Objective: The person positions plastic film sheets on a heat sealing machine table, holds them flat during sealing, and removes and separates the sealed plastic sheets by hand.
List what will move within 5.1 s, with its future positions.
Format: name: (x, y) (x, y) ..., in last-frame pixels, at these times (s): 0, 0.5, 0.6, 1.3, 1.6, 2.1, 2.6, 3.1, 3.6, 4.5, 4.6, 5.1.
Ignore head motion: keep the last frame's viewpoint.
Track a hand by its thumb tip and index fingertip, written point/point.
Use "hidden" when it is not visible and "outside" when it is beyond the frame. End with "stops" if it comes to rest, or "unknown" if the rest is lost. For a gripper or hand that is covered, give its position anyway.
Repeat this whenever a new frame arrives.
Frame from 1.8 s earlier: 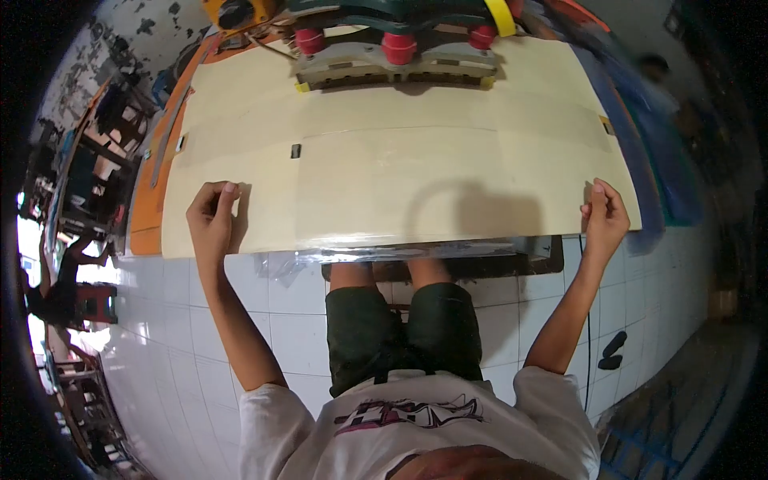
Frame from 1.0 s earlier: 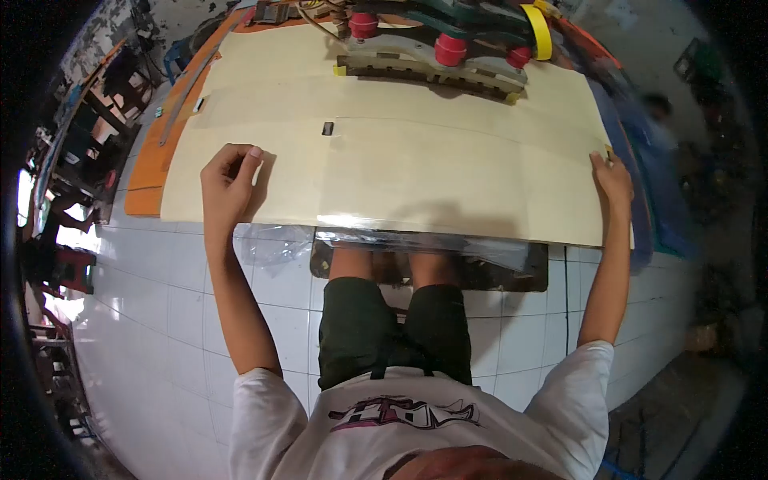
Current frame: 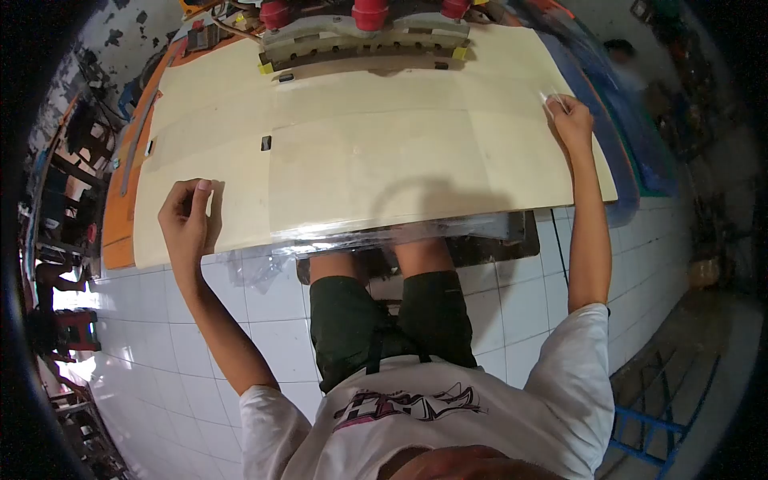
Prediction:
clear plastic sheet with sealed flaps: (378, 162) (409, 150) (429, 144) (397, 162) (382, 161) (354, 176) (368, 145) (373, 147) (376, 159) (376, 156) stops
left hand: (203, 182)/(206, 187) (208, 181)/(209, 186) (208, 182)/(208, 189) (211, 184)/(210, 188) (211, 182)/(211, 187) (236, 128)/(225, 96) (252, 81)/(241, 94) (259, 104)/(241, 109) (260, 95)/(245, 100) stops
right hand: (547, 103)/(559, 99) (653, 155)/(650, 146) (651, 124)/(645, 116) (517, 96)/(531, 66) (489, 114)/(491, 85) (529, 91)/(535, 83) (539, 76)/(540, 79) (468, 85)/(473, 83) (469, 77)/(475, 78) (467, 71)/(473, 71) stops

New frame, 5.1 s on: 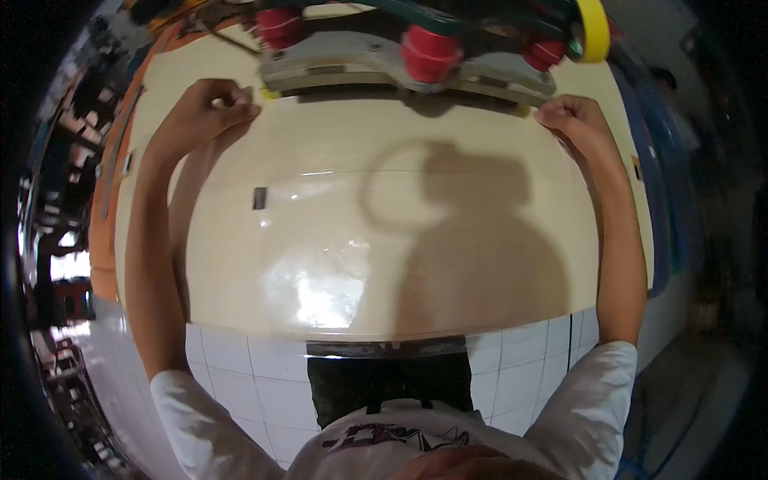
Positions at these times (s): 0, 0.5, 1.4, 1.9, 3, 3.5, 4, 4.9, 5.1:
clear plastic sheet with sealed flaps: (398, 210) (397, 204) (400, 206) (404, 205) (409, 246) (409, 246) (409, 246) (409, 301) (411, 274)
left hand: (253, 107)/(237, 114) (251, 106)/(233, 114) (252, 103)/(235, 111) (222, 99)/(220, 93) (173, 316)/(179, 306) (169, 315)/(178, 309) (170, 310)/(177, 303) (177, 308)/(181, 300) (177, 307)/(180, 298)
right hand: (539, 115)/(543, 114) (540, 117)/(543, 115) (539, 114)/(541, 114) (553, 106)/(553, 108) (626, 299)/(628, 290) (623, 313)/(628, 303) (620, 178)/(641, 177) (673, 404)/(685, 407) (725, 340)/(728, 329)

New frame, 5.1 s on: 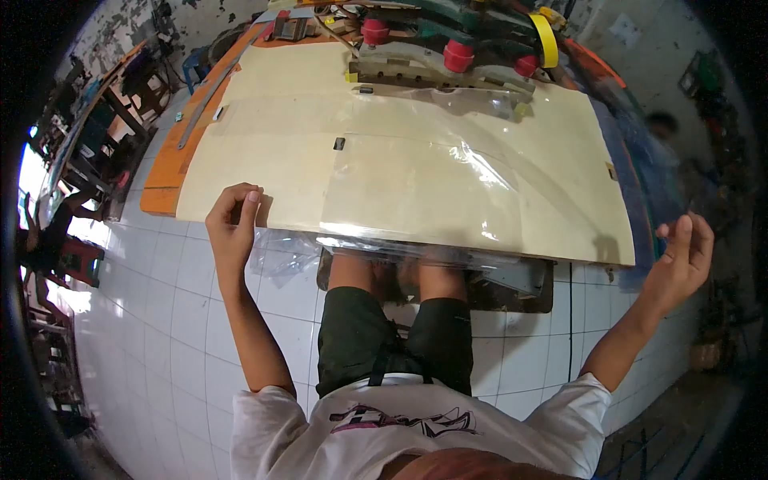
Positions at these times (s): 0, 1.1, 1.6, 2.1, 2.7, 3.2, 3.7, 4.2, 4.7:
clear plastic sheet with sealed flaps: (438, 178) (483, 194) (486, 202) (484, 197) (485, 212) (467, 221) (463, 224) (469, 208) (461, 213)
left hand: (254, 194)/(257, 192) (484, 167)/(494, 144) (537, 168)/(558, 145) (549, 137)/(556, 128) (547, 185)/(557, 173) (553, 210)/(547, 171) (553, 233)/(561, 187) (555, 230)/(563, 189) (551, 221)/(558, 185)
right hand: (683, 218)/(683, 213) (661, 214)/(661, 214) (662, 230)/(664, 225) (660, 229)/(660, 226) (656, 237)/(655, 228) (549, 311)/(547, 302) (538, 294)/(533, 277) (524, 297)/(518, 290) (512, 295)/(506, 287)

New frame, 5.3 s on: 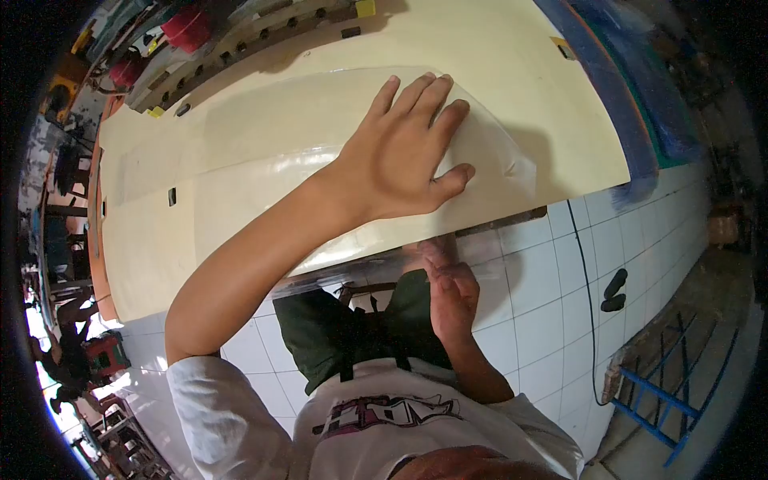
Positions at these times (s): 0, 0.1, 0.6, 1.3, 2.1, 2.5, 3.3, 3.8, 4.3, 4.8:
clear plastic sheet with sealed flaps: (348, 180) (348, 181) (362, 223) (370, 215) (312, 170) (276, 166) (218, 213) (220, 238) stops
left hand: (458, 168)/(455, 102) (458, 168)/(455, 102) (460, 167)/(455, 103) (460, 166)/(456, 103) (127, 160)/(116, 152) (131, 167)/(117, 173) (116, 306)/(110, 304) (195, 311)/(186, 301) (215, 301)/(190, 290) (213, 301)/(196, 289)
right hand: (439, 272)/(435, 267) (437, 267)/(432, 265) (447, 285)/(439, 280) (451, 288)/(444, 285) (401, 89)/(392, 56) (221, 144)/(220, 116) (214, 141)/(212, 111) (209, 143)/(207, 113) (209, 146)/(213, 113) (206, 144)/(204, 115)

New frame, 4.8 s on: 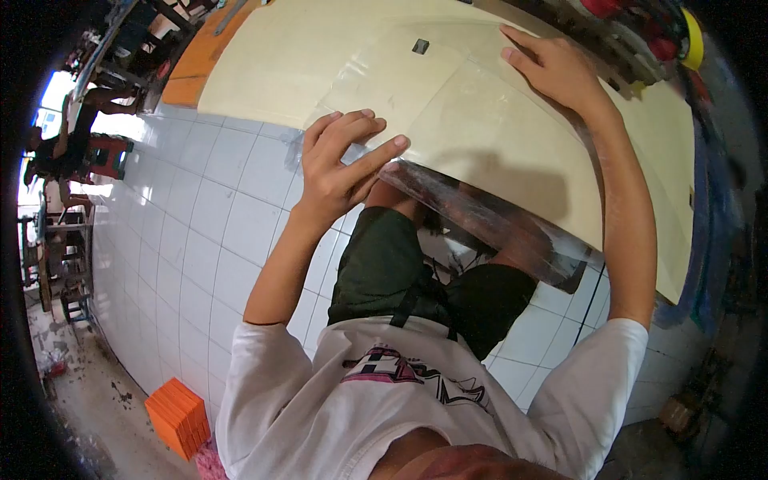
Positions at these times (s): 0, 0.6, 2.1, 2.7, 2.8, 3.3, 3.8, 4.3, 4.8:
clear plastic sheet with sealed flaps: (462, 130) (537, 130) (552, 144) (547, 137) (544, 138) (540, 131) (544, 132) (540, 138) (648, 205)
left hand: (396, 166)/(400, 141) (353, 99)/(380, 82) (631, 195)/(631, 171) (628, 232)/(636, 189) (628, 227)/(627, 181) (621, 228)/(626, 190) (628, 179)/(617, 162) (597, 183)/(584, 127) (620, 250)/(634, 201)
right hand: (507, 51)/(507, 28) (565, 193)/(572, 129) (686, 276)/(690, 285) (631, 159)/(661, 84) (652, 145)/(675, 109) (641, 121)/(640, 118) (635, 122)/(637, 137) (621, 103)/(635, 128) (700, 224)/(694, 228)

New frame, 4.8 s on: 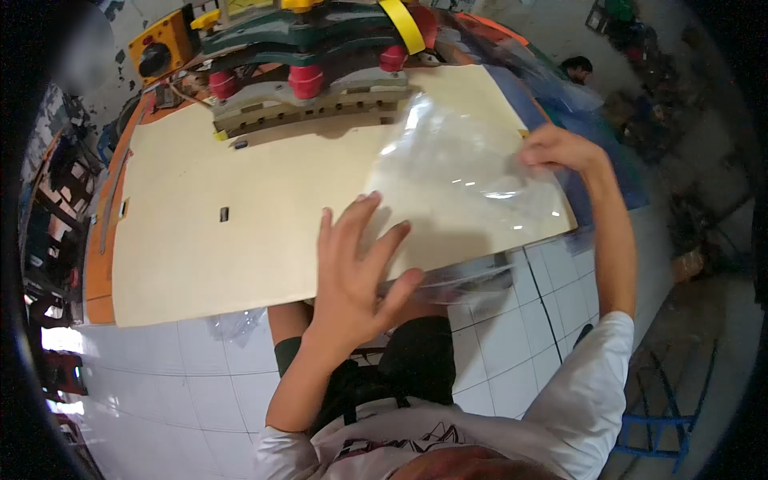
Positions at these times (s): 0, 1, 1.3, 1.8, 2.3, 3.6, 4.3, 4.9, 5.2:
clear plastic sheet with sealed flaps: (468, 192) (562, 121) hidden hidden hidden hidden hidden hidden hidden
clear plastic film sheet: hidden hidden hidden (571, 136) (571, 137) (588, 123) (486, 242) (389, 205) (341, 217)
left hand: (416, 271)/(400, 228) (411, 226)/(381, 202) (406, 234)/(381, 208) (393, 242)/(374, 214) (395, 244)/(375, 222) (394, 244)/(373, 219) (413, 322)/(424, 278) (353, 338)/(325, 299) (316, 349)/(285, 314)
right hand: (525, 160)/(527, 167) (580, 90)/(578, 92) (601, 174)/(613, 167) (607, 183)/(609, 181) (611, 187)/(615, 182) (653, 121)/(652, 119) (432, 338)/(424, 338) (520, 170)/(533, 147) (530, 168)/(541, 151)

